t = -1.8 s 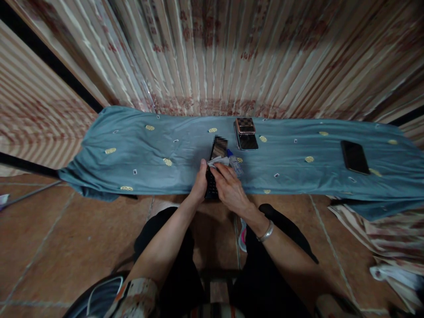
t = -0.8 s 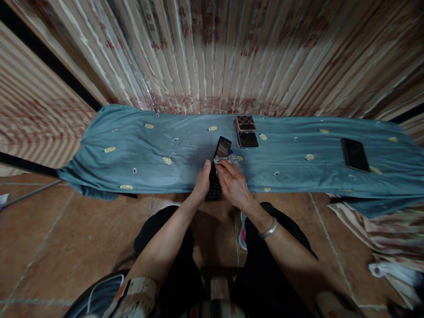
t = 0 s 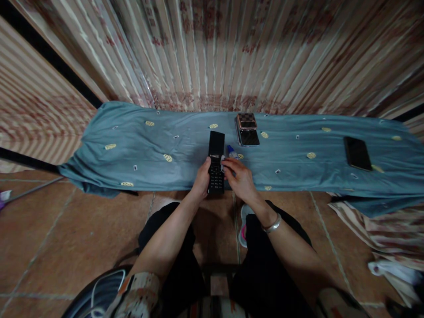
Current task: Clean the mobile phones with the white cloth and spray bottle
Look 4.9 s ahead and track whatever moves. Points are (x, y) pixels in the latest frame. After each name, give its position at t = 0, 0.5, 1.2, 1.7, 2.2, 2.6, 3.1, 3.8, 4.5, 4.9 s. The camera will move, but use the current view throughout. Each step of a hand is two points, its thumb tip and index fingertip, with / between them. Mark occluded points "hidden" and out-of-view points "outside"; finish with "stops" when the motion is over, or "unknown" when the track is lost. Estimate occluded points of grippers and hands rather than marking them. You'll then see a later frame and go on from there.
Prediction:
black flip phone: (216, 163) (215, 161) (201, 158) (202, 159) (204, 159) (210, 160) (222, 169) (229, 177) (218, 174) (207, 178)
white cloth: (223, 162) (222, 162) (216, 180) (214, 183) (209, 183) (213, 182) (225, 157) (249, 159) (243, 171) (219, 182)
left hand: (210, 155)/(220, 160) (208, 156)/(219, 160) (190, 153)/(210, 151) (189, 153)/(212, 153) (188, 154)/(211, 157) (199, 157)/(216, 162) (210, 160)/(229, 160) (219, 168)/(238, 175) (207, 169)/(222, 169) (195, 162)/(210, 161)
right hand: (225, 168)/(218, 163) (224, 168)/(217, 164) (219, 180)/(211, 172) (215, 183)/(207, 177) (209, 187)/(202, 182) (212, 179)/(205, 176) (225, 162)/(220, 159) (247, 146)/(242, 146) (239, 160)/(233, 158) (220, 182)/(211, 178)

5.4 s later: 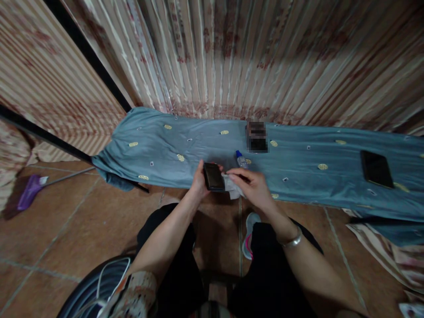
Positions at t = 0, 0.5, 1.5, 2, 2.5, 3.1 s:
black flip phone: (213, 177) (223, 169) (260, 148) (258, 149) (259, 146) (258, 145)
white cloth: (232, 185) (245, 189) (267, 170) (264, 167) (263, 166) (269, 166)
left hand: (202, 160)/(215, 163) (216, 154)/(223, 155) (251, 152)/(248, 148) (256, 152)/(254, 148) (257, 151)/(256, 147) (249, 150)/(247, 145)
right hand: (230, 176)/(225, 175) (236, 169)/(234, 174) (264, 156)/(262, 160) (262, 152)/(260, 157) (263, 150)/(260, 156) (268, 148)/(264, 157)

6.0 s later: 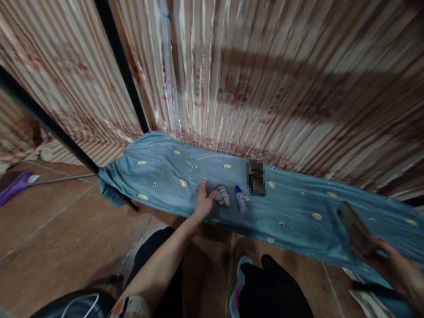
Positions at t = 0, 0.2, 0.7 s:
large black smartphone with tan case: hidden (322, 221) (196, 207)
left hand: (214, 191)/(207, 181) (217, 195)/(211, 185) (195, 193)/(207, 188)

